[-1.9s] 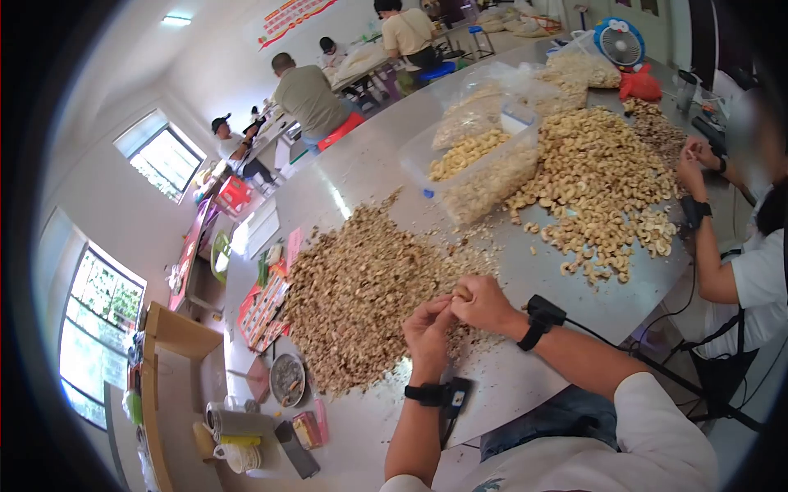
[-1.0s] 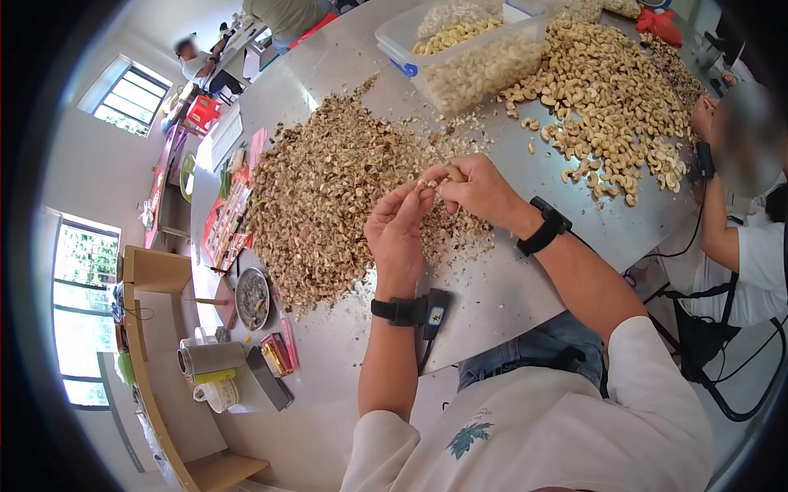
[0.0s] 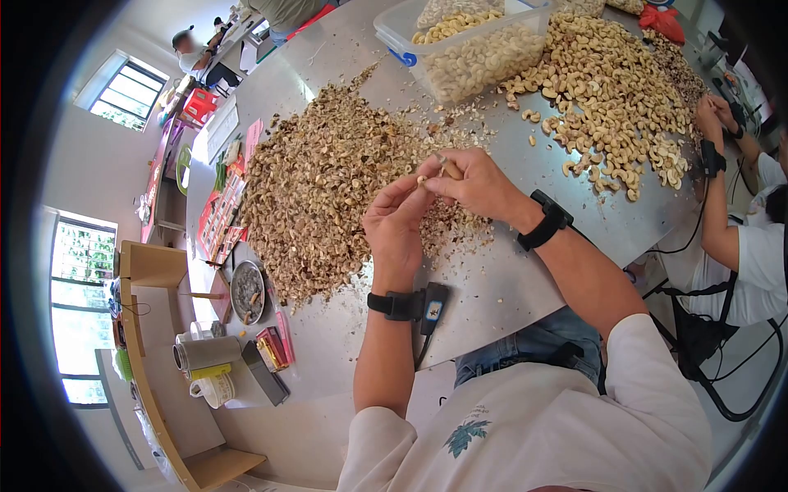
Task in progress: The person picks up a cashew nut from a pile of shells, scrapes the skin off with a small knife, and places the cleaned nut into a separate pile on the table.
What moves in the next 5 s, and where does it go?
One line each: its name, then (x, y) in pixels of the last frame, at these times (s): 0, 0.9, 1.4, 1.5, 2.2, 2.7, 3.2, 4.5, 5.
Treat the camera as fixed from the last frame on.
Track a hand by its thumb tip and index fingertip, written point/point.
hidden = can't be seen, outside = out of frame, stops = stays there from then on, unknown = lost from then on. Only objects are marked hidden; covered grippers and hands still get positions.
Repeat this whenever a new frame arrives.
small wooden-handled knife: (449, 169) (430, 180) (423, 180) (421, 180) (437, 168) (437, 178) (431, 175) (426, 193) (427, 184)
cashew nut: (421, 181) (404, 181) (409, 172) (408, 172) (412, 180) (413, 178) (404, 178) (403, 187) (402, 185)
left hand: (418, 190)/(415, 175) (395, 188)/(392, 167) (409, 192)/(398, 164) (409, 192)/(396, 165) (394, 184)/(403, 169) (419, 192)/(408, 169) (414, 196)/(399, 169) (411, 203)/(400, 174) (411, 203)/(400, 173)
right hand: (430, 183)/(428, 179) (427, 191)/(426, 183) (439, 191)/(428, 177) (438, 191)/(427, 177) (425, 180)/(433, 181) (428, 187)/(441, 187) (430, 183)/(430, 175) (431, 199)/(435, 195) (433, 193)/(428, 177)

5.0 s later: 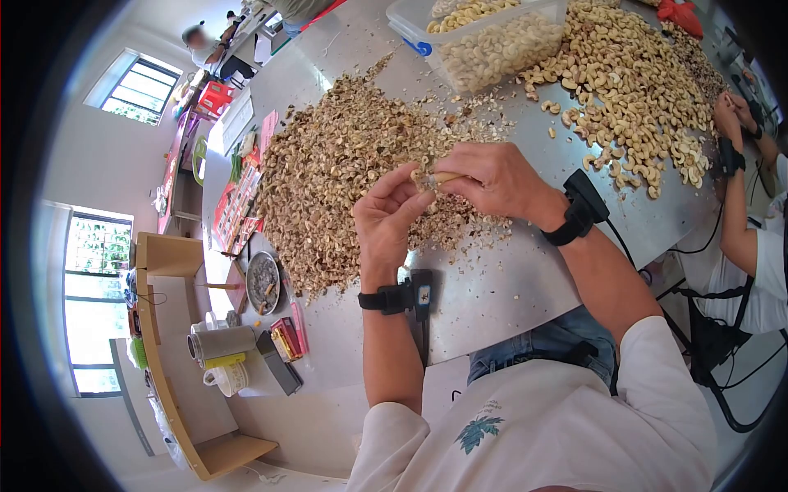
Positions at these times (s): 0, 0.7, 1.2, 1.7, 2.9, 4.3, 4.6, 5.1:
small wooden-handled knife: (443, 177) (440, 183) (436, 180) (432, 177) (452, 165) (461, 152) (458, 155) (477, 136)
cashew nut: (417, 177) (417, 178) (415, 178) (414, 175) (442, 186) (444, 180) (442, 183) hidden
left hand: (427, 196)/(415, 165) (427, 197)/(413, 165) (424, 194)/(412, 165) (421, 190)/(413, 168) (449, 200)/(445, 170) (431, 183)/(439, 168) (428, 178)/(440, 165) (352, 179)/(353, 167)
right hand: (449, 186)/(444, 170) (449, 189)/(446, 178) (443, 187)/(439, 174) (444, 181)/(441, 168) (447, 185)/(440, 172) (452, 167)/(447, 153) (453, 170)/(451, 167) (464, 146)/(465, 146)

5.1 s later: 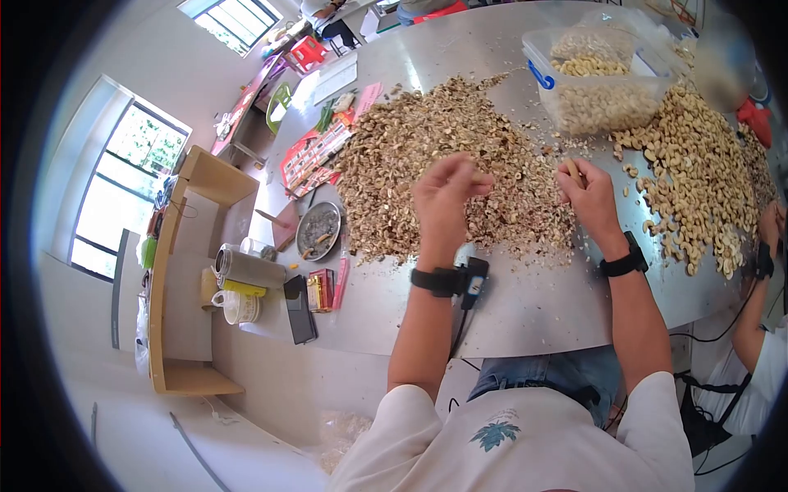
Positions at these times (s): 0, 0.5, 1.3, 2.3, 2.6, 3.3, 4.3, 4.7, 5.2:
small wooden-handled knife: (574, 171) (583, 166) (718, 256) (649, 197) (607, 199) (720, 221) (589, 196) (538, 188) (544, 185)
left hand: (470, 164)/(471, 155) (343, 142)/(335, 138) (529, 232)/(533, 243) (517, 225)/(526, 234) (507, 220)/(518, 226) (546, 218)/(554, 226) (543, 224)/(541, 198) (525, 218)/(521, 198) (511, 202)/(512, 189)
right hand: (561, 175)/(560, 176) (573, 170)/(571, 168) (711, 259)/(715, 261) (643, 205)/(645, 197) (620, 216)/(616, 211) (713, 228)/(716, 224) (579, 209)/(585, 206) (520, 209)/(530, 207) (532, 196)/(531, 199)

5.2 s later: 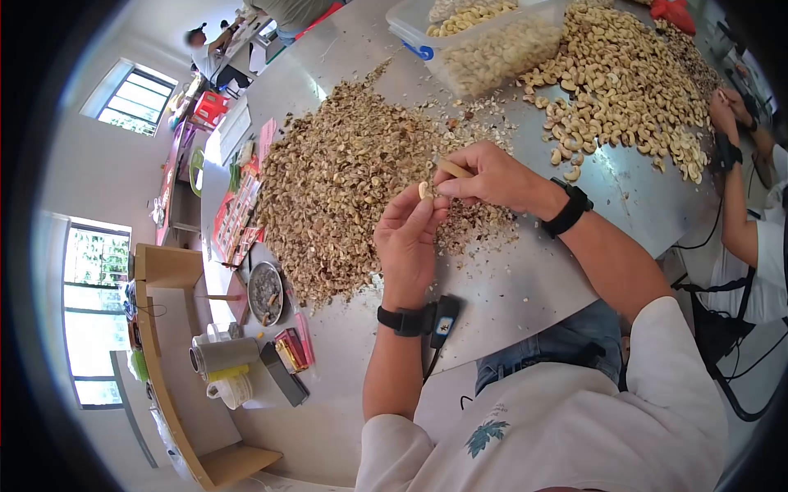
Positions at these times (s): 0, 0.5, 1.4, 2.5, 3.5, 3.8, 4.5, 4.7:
small wooden-handled knife: (453, 170) (453, 176) (462, 156) (457, 171) (433, 191) stops
cashew nut: (425, 191) (436, 195) (412, 191) (430, 196) (410, 191) stops
left hand: (424, 202)/(421, 186) (439, 207)/(432, 191) (408, 204)/(408, 179) (425, 203)/(428, 178) (410, 203)/(405, 180) (408, 202)/(404, 180) (402, 203)/(401, 179) (401, 203)/(400, 178)
right hand: (444, 188)/(445, 191) (442, 196)/(450, 204) (450, 174)/(462, 171) (450, 191)/(455, 195) (444, 194)/(446, 188) stops

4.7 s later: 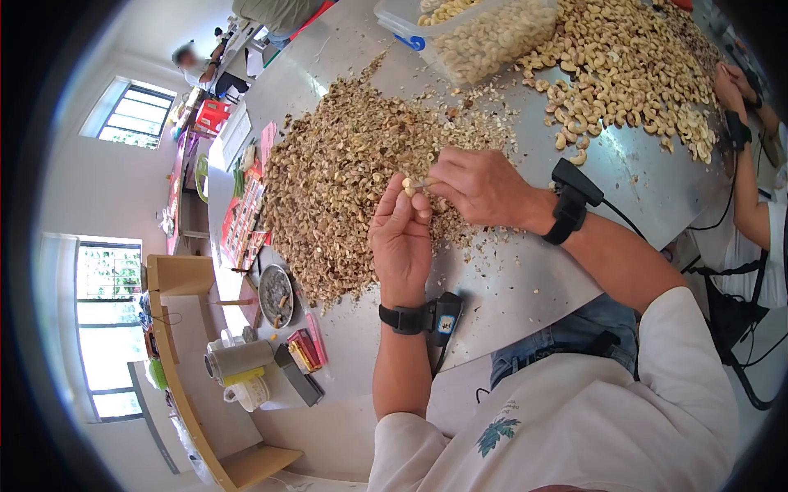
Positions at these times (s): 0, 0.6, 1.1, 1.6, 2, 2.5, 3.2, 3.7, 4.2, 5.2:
small wooden-handled knife: (427, 182) (433, 185) (592, 85) (546, 133) (451, 158) (452, 162) (447, 188) (445, 188) (441, 176) (442, 186)
cashew nut: (409, 187) (410, 187) (428, 217) (446, 230) hidden hidden hidden hidden (409, 224) hidden
left hand: (401, 199)/(400, 173) (403, 198)/(402, 172) (416, 201)/(433, 187) (443, 204)/(456, 198) (427, 200)/(430, 181) (415, 196)/(415, 177) (413, 200)/(423, 187) (413, 199)/(425, 193) (410, 199)/(423, 195) (416, 198)/(421, 186)
right hand: (439, 190)/(440, 182) (440, 190)/(447, 188) (583, 90)/(597, 100) (548, 143)/(558, 141) (435, 183)/(437, 185) (438, 177)/(455, 181) (453, 196)/(461, 189) (452, 193)/(460, 188) (447, 175)/(456, 172) (447, 191)/(460, 189)

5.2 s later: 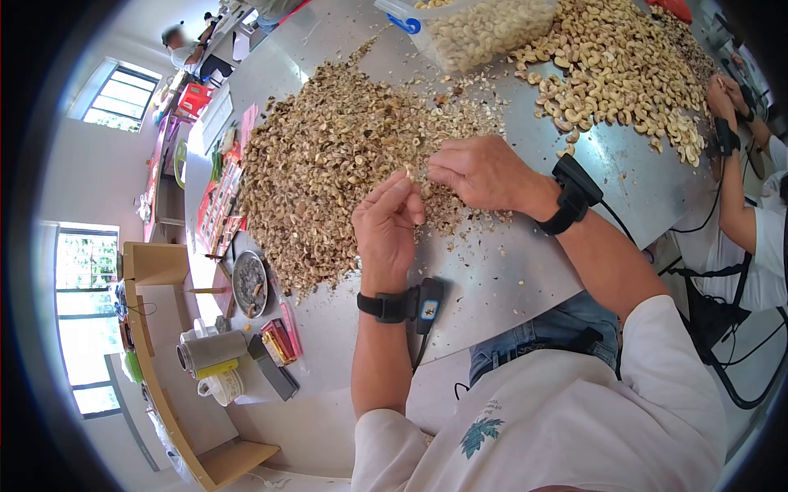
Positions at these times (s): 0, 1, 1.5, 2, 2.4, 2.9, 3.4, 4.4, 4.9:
small wooden-handled knife: (430, 170) (428, 173) (448, 151) (448, 163) (449, 162) (450, 179) (443, 178) (422, 155) (439, 160)
left hand: (401, 181)/(407, 169) (397, 182)/(406, 178) (407, 181)/(413, 169) (412, 180)/(413, 161) (424, 187)/(413, 160) (432, 194)/(417, 164) (427, 193)/(415, 167) (410, 188)/(405, 171) (425, 190)/(414, 170)
right hand: (434, 175)/(447, 174) (433, 174)/(437, 169) (436, 162)/(449, 161) (432, 183)/(434, 179) (442, 182)/(432, 177) (460, 193)/(452, 184) (451, 189)/(457, 180) (435, 172)/(425, 158) (436, 172)/(443, 169)

